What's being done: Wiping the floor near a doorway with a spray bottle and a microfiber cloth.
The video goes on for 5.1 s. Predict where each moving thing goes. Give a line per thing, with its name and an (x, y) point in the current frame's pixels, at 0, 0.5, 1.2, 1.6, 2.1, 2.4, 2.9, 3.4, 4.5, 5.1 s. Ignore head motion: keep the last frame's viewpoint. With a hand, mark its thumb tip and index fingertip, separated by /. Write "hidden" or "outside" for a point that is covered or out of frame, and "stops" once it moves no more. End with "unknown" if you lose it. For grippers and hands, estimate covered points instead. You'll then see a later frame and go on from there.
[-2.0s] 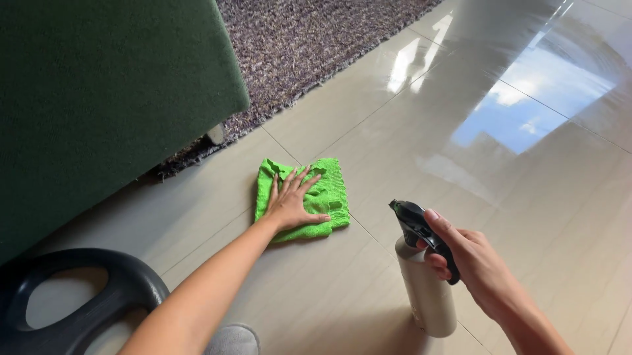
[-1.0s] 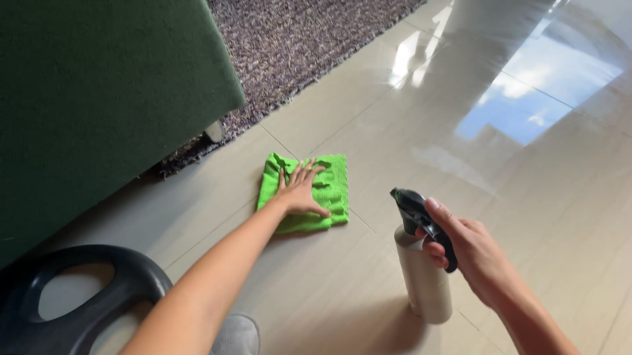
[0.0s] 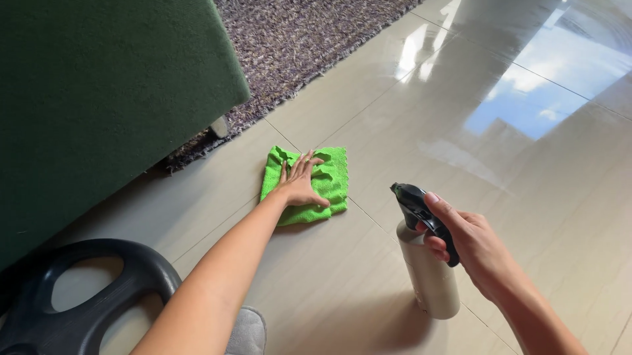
green microfiber cloth: (304, 184) (303, 179) (303, 185) (311, 196) (302, 193) (297, 181) (301, 171) (308, 172) (303, 169) (279, 191)
metal spray bottle with black trigger: (426, 250) (423, 247) (425, 191) (419, 191) (419, 182) (419, 185) (422, 182) (425, 181) (429, 182) (431, 187)
left hand: (326, 206)/(321, 159) (324, 200)/(322, 158) (324, 194)/(324, 169) (337, 208)/(339, 185) (325, 202)/(327, 185) (331, 181)/(315, 157) (331, 169)/(318, 149) (338, 172)/(327, 147) (335, 171)/(317, 143) (305, 202)/(303, 172)
right hand: (431, 195)/(420, 233) (430, 190)/(417, 227) (459, 170)/(446, 199) (433, 162)/(430, 192) (432, 163)/(426, 192) (433, 163)/(428, 190) (435, 162)/(428, 190) (438, 162)/(431, 192) (441, 164)/(434, 194) (446, 168)/(441, 200)

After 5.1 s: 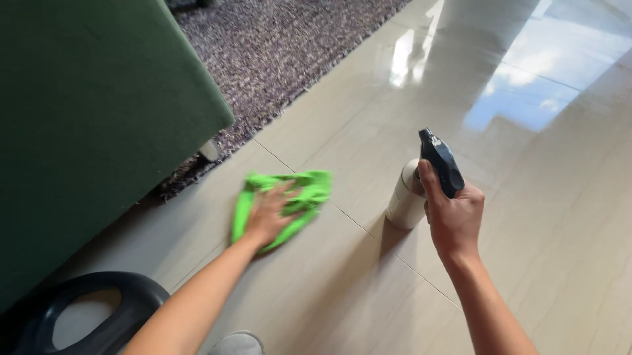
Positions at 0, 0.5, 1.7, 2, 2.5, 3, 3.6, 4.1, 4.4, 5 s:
green microfiber cloth: (276, 207) (234, 204) (413, 185) (575, 309) (511, 213) (472, 280) (325, 238) (273, 188) (387, 184) (483, 232)
metal spray bottle with black trigger: (415, 182) (423, 185) outside outside outside outside (514, 344) (503, 320) (534, 328) outside
left hand: (302, 214)/(298, 185) (256, 187)/(240, 175) (436, 184)/(432, 168) (597, 329)/(615, 311) (548, 234)/(547, 200) (492, 295)/(499, 269) (343, 238)/(337, 211) (288, 174)/(274, 160) (409, 186)/(406, 162) (513, 240)/(512, 214)
right hand: (426, 162)/(427, 193) (431, 162)/(430, 191) outside outside outside outside (512, 231)/(515, 286) (510, 230)/(504, 280) (572, 250)/(551, 293) outside

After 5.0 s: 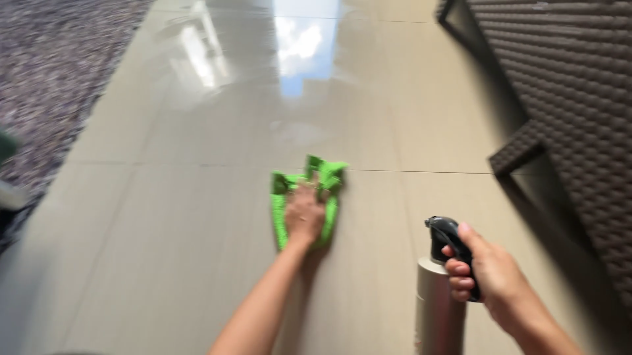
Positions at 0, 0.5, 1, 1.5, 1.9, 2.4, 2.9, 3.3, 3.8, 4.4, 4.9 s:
green microfiber cloth: (307, 202) (416, 246) (450, 220) (443, 218) (356, 205) (403, 256) (320, 243) (312, 240) (334, 290) (218, 301) (205, 280)
metal spray bottle with black trigger: (441, 292) (471, 271) (476, 261) (487, 270) (500, 242) (475, 215) (466, 197) (471, 216) (461, 220) (431, 247) (444, 265)
left hand: (328, 194)/(315, 173) (429, 251)/(440, 225) (462, 235)/(469, 216) (456, 235)/(462, 215) (374, 215)/(371, 194) (424, 270)/(427, 245) (339, 253)/(338, 231) (338, 239)/(324, 219) (351, 298)/(345, 272) (242, 279)/(217, 264) (229, 266)/(206, 246)
right hand: (462, 226)/(451, 252) (524, 227)/(491, 253) (542, 224)/(503, 251) (531, 224)/(506, 259) (529, 182)/(516, 222) (488, 143)/(486, 188) (470, 143)/(468, 184) (459, 137)/(465, 179) (449, 144)/(461, 185) (423, 165)/(432, 214) (423, 187)/(439, 234)

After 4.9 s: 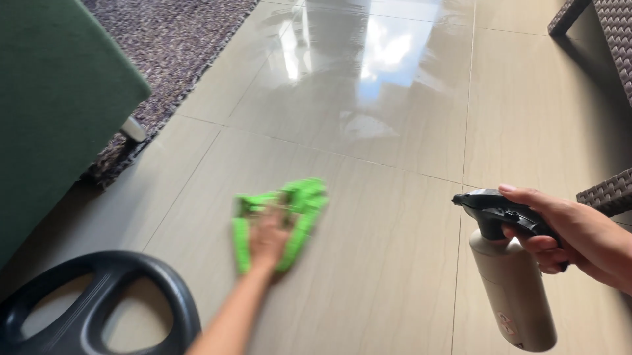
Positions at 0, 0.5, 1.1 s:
green microfiber cloth: (276, 223) (311, 193) (433, 256)
metal spray bottle with black trigger: (507, 269) (516, 240) (478, 184)
left hand: (297, 219)/(284, 197) (334, 188)/(322, 168) (448, 277)/(460, 250)
right hand: (505, 189)/(510, 239) (536, 162)/(528, 211) (496, 104)/(489, 151)

